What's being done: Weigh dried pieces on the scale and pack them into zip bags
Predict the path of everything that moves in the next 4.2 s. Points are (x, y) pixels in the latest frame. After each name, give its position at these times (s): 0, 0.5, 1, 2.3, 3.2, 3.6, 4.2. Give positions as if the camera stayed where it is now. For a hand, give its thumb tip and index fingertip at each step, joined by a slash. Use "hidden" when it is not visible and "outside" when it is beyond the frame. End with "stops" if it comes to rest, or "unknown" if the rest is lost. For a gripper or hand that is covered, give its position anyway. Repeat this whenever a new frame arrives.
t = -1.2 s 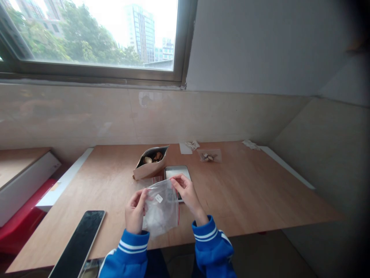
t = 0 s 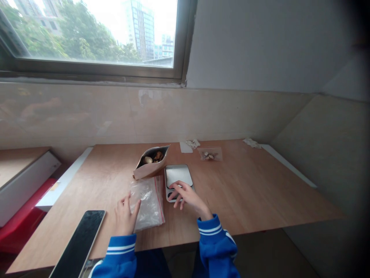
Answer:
clear zip bag with red seal: (210, 154) (210, 154) (210, 154) (210, 152) (177, 194) (167, 205) (166, 199)
handful of dried pieces: (209, 156) (209, 156) (209, 156) (209, 154) (179, 195) (170, 208) hidden
left hand: (140, 201)/(131, 192) (147, 190)/(134, 176) (142, 182)/(129, 170) (156, 194)/(156, 185) (162, 198)/(160, 194) (162, 198)/(159, 203) (163, 197)/(162, 205)
right hand: (173, 184)/(171, 190) (197, 177)/(194, 178) (204, 166)/(204, 159) (204, 165)/(205, 159) (205, 181)/(187, 178) (170, 198)/(169, 205) (163, 203)/(159, 210)

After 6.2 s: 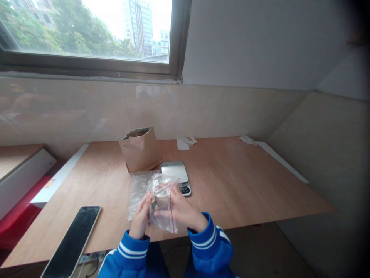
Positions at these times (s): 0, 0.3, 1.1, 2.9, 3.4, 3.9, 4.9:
clear zip bag with red seal: (162, 202) (162, 200) (147, 196) stops
handful of dried pieces: (158, 203) (160, 201) (173, 175) (162, 149) (162, 150) (155, 156) (156, 159)
left hand: (152, 195)/(153, 193) (152, 192)/(152, 192) (138, 190)/(141, 192) (141, 196)/(143, 195) unknown
right hand: (155, 216)/(155, 187) (155, 217)/(155, 189) (169, 175)/(170, 168) (154, 150)/(156, 145) (157, 151)/(159, 147) (153, 155)/(156, 148) (156, 154)/(155, 147)

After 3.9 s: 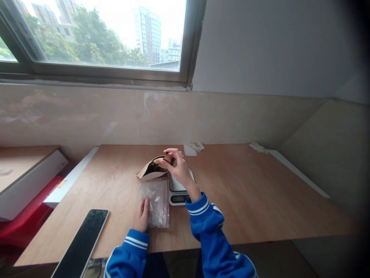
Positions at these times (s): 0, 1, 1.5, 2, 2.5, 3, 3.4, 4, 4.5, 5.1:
clear zip bag with red seal: (155, 203) (155, 203) (155, 203) (155, 204) (155, 202) (161, 200) (166, 204) (156, 204) (153, 199) (150, 200)
brown kraft paper pouch: (154, 168) (154, 168) (154, 168) (149, 159) (150, 154) stops
left hand: (148, 201)/(150, 200) (149, 201)/(150, 199) (149, 200)/(151, 200) (150, 200)/(151, 201) (149, 200)/(152, 201) (153, 201)/(154, 196) (150, 190)/(152, 189) (144, 189)/(141, 183) (165, 205)/(164, 192) (163, 193)/(163, 188)
right hand: (163, 160)/(166, 153) (166, 159)/(166, 153) (157, 178)/(162, 160) (158, 164)/(159, 145) (165, 179)/(168, 165) (174, 185)/(174, 185) (177, 186)/(177, 186) (170, 187)/(170, 188) (189, 191)/(185, 188) (203, 193)/(198, 189)

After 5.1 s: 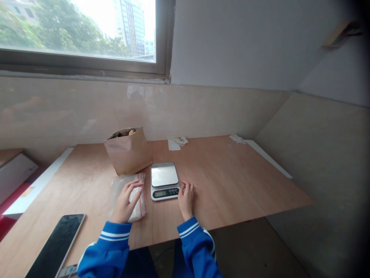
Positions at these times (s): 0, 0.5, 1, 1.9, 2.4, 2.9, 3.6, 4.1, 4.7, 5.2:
dark dried strip: hidden hidden hidden hidden hidden hidden hidden hidden (156, 138) (167, 171)
left hand: (142, 191)/(144, 186) (152, 183)/(151, 180) (151, 183)/(151, 181) (121, 142)/(117, 131) (125, 138)/(126, 138) (125, 135)/(126, 135) (131, 139)/(130, 138) unknown
right hand: (184, 186)/(181, 183) (184, 188)/(179, 183) (184, 188)/(180, 183) (199, 176)/(199, 170) (199, 174)/(198, 171) (206, 165)/(209, 161) stops

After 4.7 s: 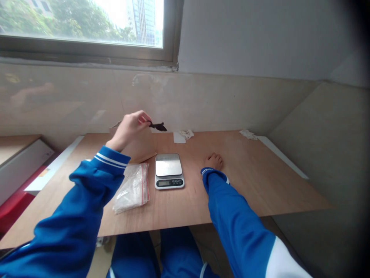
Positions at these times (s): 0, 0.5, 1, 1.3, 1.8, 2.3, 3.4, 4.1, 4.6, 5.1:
dark dried strip: (158, 127) (170, 161) (166, 158) stops
left hand: (150, 125)/(149, 123) (165, 159)/(165, 159) (139, 116)/(139, 112) (138, 123)/(138, 123) (145, 130)/(139, 134) (143, 129)/(138, 133) (172, 155)/(168, 158) (135, 124)/(136, 128) (137, 130)/(138, 128) (141, 131)/(140, 132)

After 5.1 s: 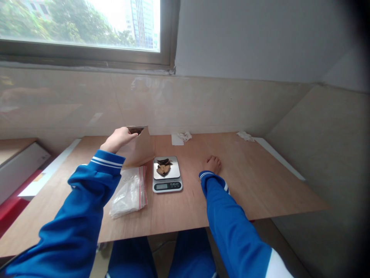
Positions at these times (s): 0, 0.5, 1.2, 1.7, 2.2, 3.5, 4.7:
dark and tan dried chunk: hidden hidden hidden (192, 177) (197, 181) (174, 168) (174, 168)
left hand: (139, 135)/(138, 135) (139, 139)/(138, 141) (144, 124)/(149, 123) (175, 167)/(180, 168) (139, 177)/(142, 172) (137, 187)/(139, 181) (140, 187)/(141, 182)
right hand: (210, 160)/(211, 158) (210, 160)/(211, 159) (210, 160)/(211, 158) (210, 159)/(210, 157) (195, 182)/(194, 177) (192, 179)/(188, 181) (183, 179)/(179, 169)

